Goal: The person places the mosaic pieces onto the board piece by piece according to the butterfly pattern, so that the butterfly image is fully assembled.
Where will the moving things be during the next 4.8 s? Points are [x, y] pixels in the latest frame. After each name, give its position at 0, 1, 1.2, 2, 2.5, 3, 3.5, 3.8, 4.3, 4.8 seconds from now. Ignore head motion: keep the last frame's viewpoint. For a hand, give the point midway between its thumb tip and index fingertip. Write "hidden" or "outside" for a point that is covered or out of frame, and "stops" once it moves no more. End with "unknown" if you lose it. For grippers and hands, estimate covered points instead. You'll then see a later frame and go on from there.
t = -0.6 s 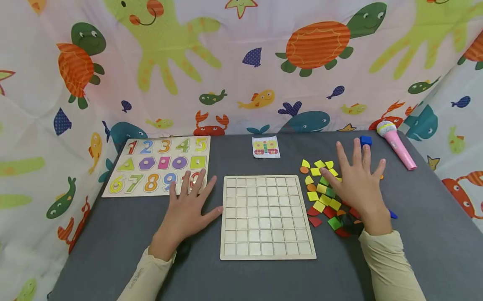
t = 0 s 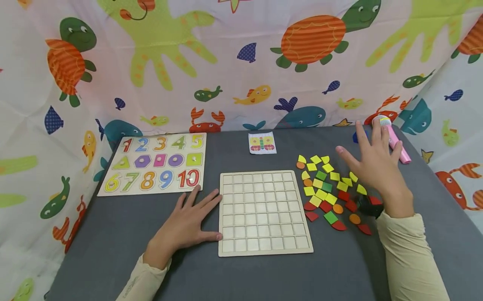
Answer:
yellow quarter-circle tile: [302, 159] [302, 159] [300, 159] [286, 155] [245, 170] [227, 184] [227, 191] stops
right hand: [347, 135] [303, 152] [302, 158] [287, 153] [247, 168] [230, 182] [228, 188] [228, 189] [239, 180] [273, 167]

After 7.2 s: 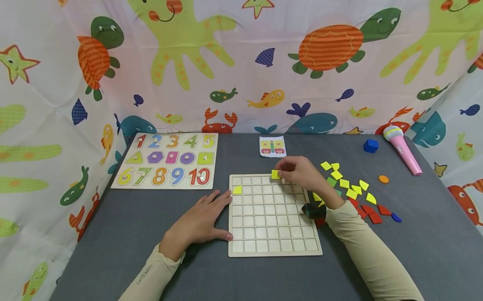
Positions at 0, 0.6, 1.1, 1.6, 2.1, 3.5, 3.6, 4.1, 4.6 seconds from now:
yellow square tile: [276, 175] [252, 183] [248, 188] stops
right hand: [278, 172] [256, 181] [250, 186] [248, 187] [248, 188] [312, 160] [318, 158] [335, 159] [337, 165]

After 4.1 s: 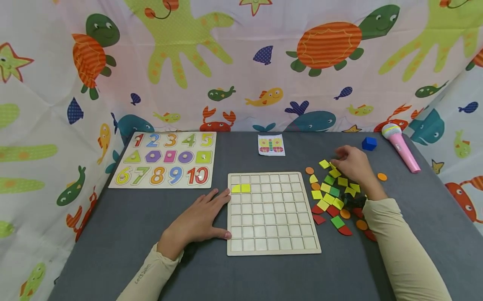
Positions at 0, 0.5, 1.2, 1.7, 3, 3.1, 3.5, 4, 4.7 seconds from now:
yellow quarter-circle tile: [334, 165] [333, 162] [305, 158] [273, 170] [254, 188] stops
right hand: [333, 157] [336, 163] [307, 156] [275, 168] [255, 188] [256, 187] [272, 177] [302, 167] [308, 171]

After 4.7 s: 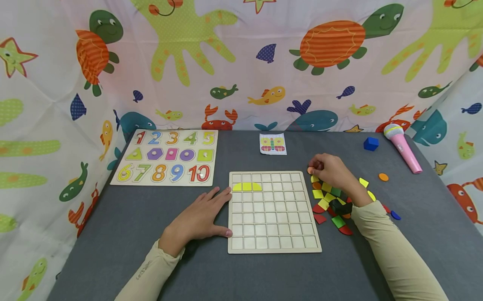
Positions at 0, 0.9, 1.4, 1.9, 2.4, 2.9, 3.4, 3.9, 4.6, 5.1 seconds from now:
orange round tile: [310, 171] [285, 175] [268, 184] stops
yellow quarter-circle tile: [315, 179] [315, 179] [315, 179] [315, 179] [315, 179] [315, 179] [315, 179] [313, 178] [296, 177] [282, 182]
right hand: [309, 170] [286, 172] [269, 183] [268, 185] [270, 185] [292, 175] [312, 173] [316, 177] [299, 174] [286, 179]

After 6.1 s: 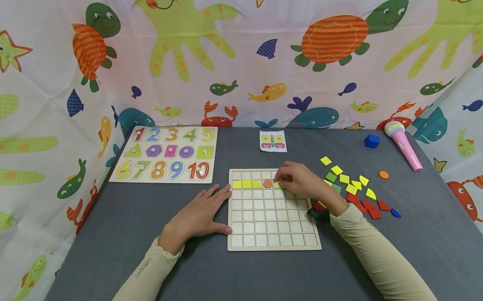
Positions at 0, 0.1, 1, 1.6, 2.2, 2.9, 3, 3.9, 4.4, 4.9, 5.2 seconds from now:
yellow square tile: [326, 161] [326, 161] [326, 161] [325, 160] [315, 160] [292, 179] [291, 180] [287, 183] stops
right hand: [279, 182] [279, 183] [310, 163] [327, 158] [316, 158] [294, 176] [293, 177] [289, 181] [316, 171] [348, 171] [359, 175]

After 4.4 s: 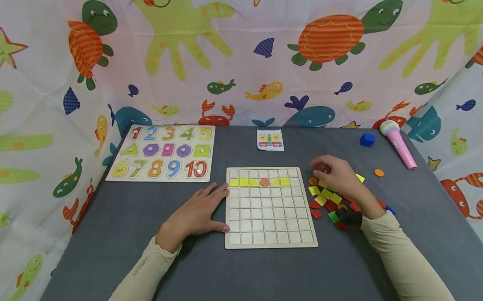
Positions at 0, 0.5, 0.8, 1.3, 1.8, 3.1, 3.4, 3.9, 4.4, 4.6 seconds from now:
yellow quarter-circle tile: [360, 177] [360, 177] [360, 177] [360, 177] [352, 171] [297, 176] [297, 179] [294, 181] stops
right hand: [313, 169] [344, 169] [355, 173] [357, 178] [348, 170] [299, 175] [298, 177] [296, 179] stops

